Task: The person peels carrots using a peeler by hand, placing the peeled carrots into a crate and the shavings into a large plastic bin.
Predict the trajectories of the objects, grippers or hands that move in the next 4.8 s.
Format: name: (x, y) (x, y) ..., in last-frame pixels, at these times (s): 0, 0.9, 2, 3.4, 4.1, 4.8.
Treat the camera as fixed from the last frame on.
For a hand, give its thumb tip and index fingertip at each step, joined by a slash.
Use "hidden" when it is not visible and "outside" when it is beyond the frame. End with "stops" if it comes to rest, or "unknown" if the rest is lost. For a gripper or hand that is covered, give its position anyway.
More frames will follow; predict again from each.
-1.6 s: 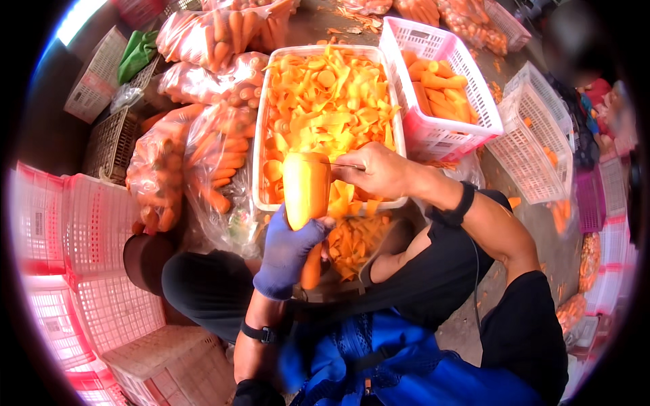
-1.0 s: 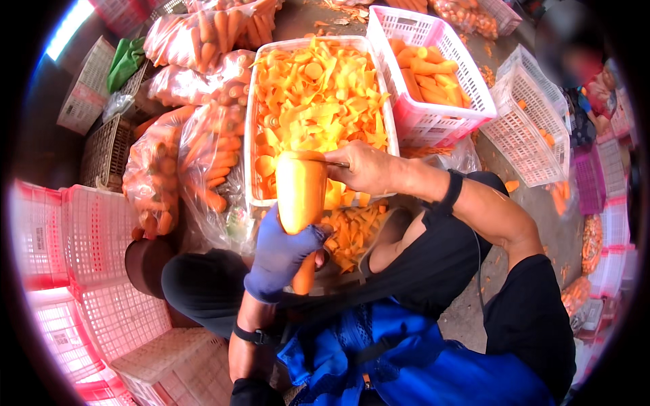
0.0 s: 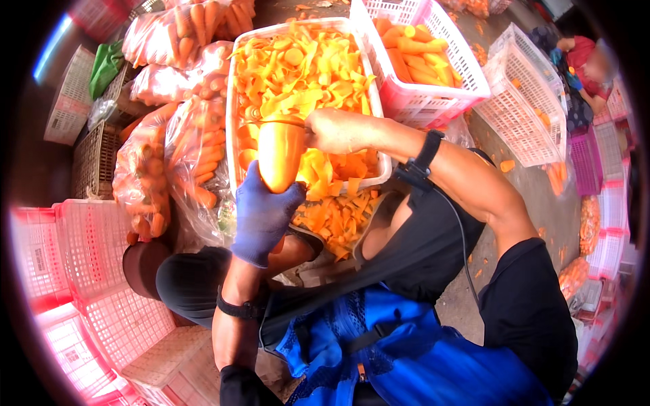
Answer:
long tapered carrot: hidden hidden hidden (208, 213) (218, 199) (88, 223)
metal peeler knife: (300, 125) (311, 81) (436, 33) (339, 85) (341, 78) (368, 70)
left hand: (297, 183)/(284, 171) (323, 189)/(294, 154) (179, 231)/(178, 228) (204, 208)/(204, 204) (223, 205)/(218, 202) (72, 223)/(85, 208)
right hand: (301, 144)/(304, 140) (298, 93)/(297, 122) (423, 32)/(413, 50) (327, 96)/(332, 111) (334, 82)/(329, 110) (348, 75)/(341, 98)

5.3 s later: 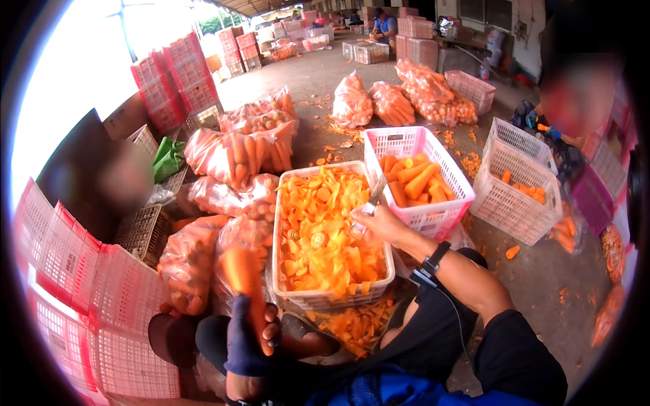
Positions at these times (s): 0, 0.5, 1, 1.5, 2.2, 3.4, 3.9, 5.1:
long tapered carrot: (250, 294) (310, 292) (317, 290) (312, 299) (318, 299) (316, 302) (313, 309) (314, 313)
metal peeler knife: (373, 201) (336, 215) (340, 182) (309, 230) (316, 213) (313, 224) (302, 263) (305, 275)
left hand: (236, 295)/(264, 296) (295, 286)/(322, 290) (301, 290)/(329, 298) (297, 292)/(324, 298) (302, 296)/(323, 302) stops
right hand: (353, 211)/(354, 221) (321, 239)/(323, 242) (326, 199)/(330, 202) (302, 251)/(306, 252) (310, 232)/(316, 234) (306, 242)/(310, 246) (300, 279)/(302, 283) (302, 294)/(302, 297)

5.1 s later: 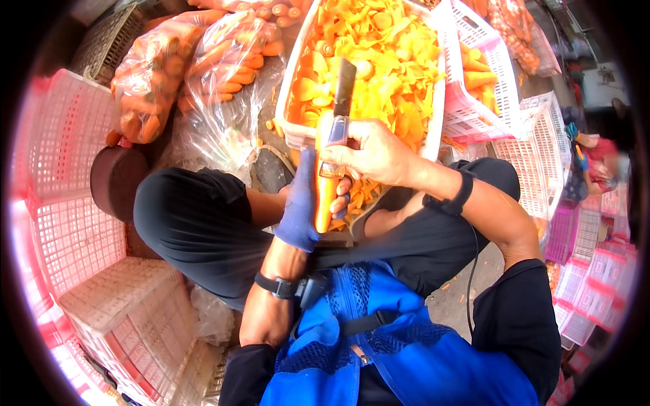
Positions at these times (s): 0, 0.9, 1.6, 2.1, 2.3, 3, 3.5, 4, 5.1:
long tapered carrot: (326, 175) (341, 172) (335, 170) (327, 174) (338, 178) (340, 168) (323, 170) (341, 167) (317, 152)
metal peeler knife: (340, 118) (384, 50) (413, 39) (354, 114) (407, 52) (410, 46) (372, 82) (409, 50) (372, 82)
left hand: (312, 149)/(343, 164) (327, 158)/(346, 170) (320, 157)/(346, 168) (312, 150)/(343, 164) (323, 154)/(353, 171) (324, 163)/(348, 175) (309, 154)/(335, 164) (348, 177)/(349, 160) (336, 176)/(317, 136)
right hand: (327, 146)/(322, 148) (363, 72)/(361, 74) (383, 57)/(383, 64) (340, 138)/(335, 140) (384, 64)/(381, 69) (385, 58)/(385, 66) (351, 108)/(345, 110) (383, 62)/(384, 70) (344, 93)/(337, 99)

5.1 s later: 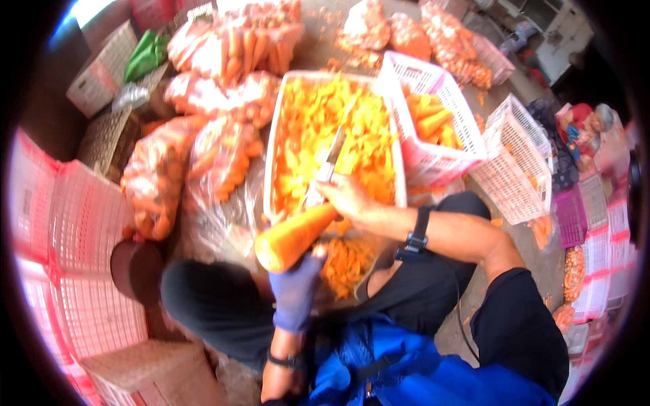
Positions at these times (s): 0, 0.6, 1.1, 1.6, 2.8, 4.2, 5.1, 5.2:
long tapered carrot: (296, 236) (333, 252) (324, 246) (321, 250) (323, 254) (320, 259) (314, 250) (315, 252)
metal peeler knife: (328, 166) (318, 154) (335, 140) (319, 151) (333, 130) (305, 188) (311, 174) (300, 202)
left hand: (310, 252)/(290, 225) (313, 247)/(349, 241) (307, 243)/(340, 247) (302, 243)/(333, 248) (307, 240)/(337, 245) (304, 244)/(327, 246) (324, 250)/(323, 241) (326, 251)/(320, 239)
right hand: (307, 183)/(305, 189) (310, 173)/(312, 177) (327, 161)/(328, 167) (314, 177)/(315, 181) (322, 153)/(324, 157) (302, 210)/(305, 214) (308, 199)/(311, 200) (302, 218)/(305, 219)

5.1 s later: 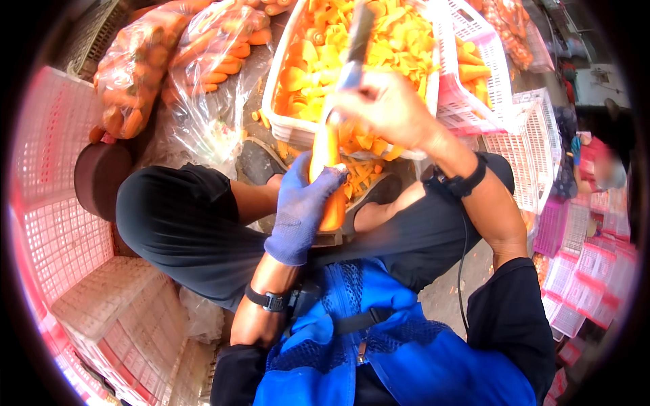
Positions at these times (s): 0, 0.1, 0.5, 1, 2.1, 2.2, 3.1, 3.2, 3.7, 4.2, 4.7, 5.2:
long tapered carrot: (326, 167) (326, 170) (323, 157) (315, 168) (322, 156) (353, 160) (347, 108) (354, 111) (329, 114) (323, 115) (321, 104) (333, 99)
metal peeler knife: (351, 71) (327, 102) (369, 41) (383, 48) (350, 88) (360, 84) (404, 46) (410, 44) (390, 72) (366, 104) (359, 94) (363, 75)
left hand: (341, 171)/(338, 158) (343, 173)/(335, 155) (341, 171)/(319, 154) (304, 161)/(330, 157) (338, 148)/(332, 145) (372, 173)/(359, 153) (328, 141)/(317, 123) (334, 153)/(313, 125) (356, 136)/(336, 122) (342, 133)/(329, 127) (341, 134)/(317, 117) (358, 125)/(339, 110)
right hand: (339, 101)/(339, 104) (326, 123)/(327, 125) (351, 60)/(349, 64) (357, 65)/(351, 73) (356, 101)/(363, 95) (361, 95)/(368, 91) (388, 60)/(372, 63) (388, 63)/(378, 68) (398, 86)/(397, 93) (372, 114)/(384, 110) (362, 106)/(373, 104) (365, 88)/(364, 84)

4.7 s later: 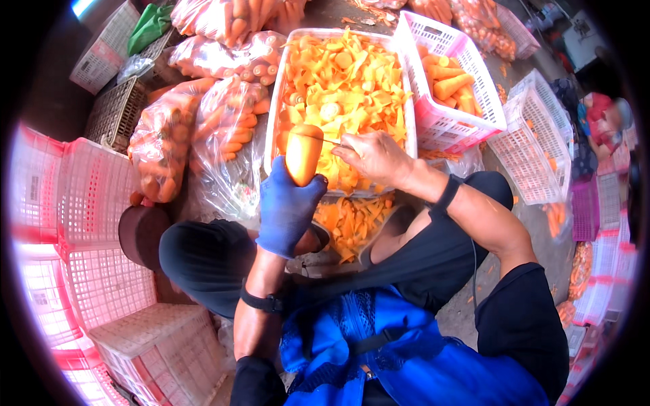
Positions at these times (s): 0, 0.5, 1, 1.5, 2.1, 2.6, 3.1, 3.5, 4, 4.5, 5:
long tapered carrot: (303, 159) (307, 154) (310, 142) (345, 147) (465, 94) hidden hidden hidden hidden hidden hidden
metal peeler knife: (333, 143) (330, 127) (330, 118) (356, 111) (495, 65) (396, 61) (393, 61) (415, 67) (407, 66) stops
open clear plastic bag of carrots: (226, 125) (226, 125) (226, 125) (226, 125) (226, 125) (226, 125) (226, 125) (228, 118) (238, 117) (242, 124) (238, 142)
left hand: (322, 180)/(304, 170) (328, 169)/(317, 161) (332, 156)/(322, 152) (349, 169)/(329, 145) (320, 226)/(326, 208) (334, 335)/(335, 331) (230, 164)/(228, 165) (240, 152)/(221, 132) (226, 101)/(213, 92) (225, 109)/(222, 110) (227, 166)/(225, 167)
right hand: (336, 153)/(348, 148) (332, 138)/(334, 134) (334, 129)/(344, 127) (356, 121)/(348, 132) (479, 69)/(471, 77) (393, 65)/(384, 83) (392, 64)/(389, 83) (409, 68)/(412, 87) (405, 67)/(404, 87) (402, 68)/(399, 89) (404, 69)/(399, 92)

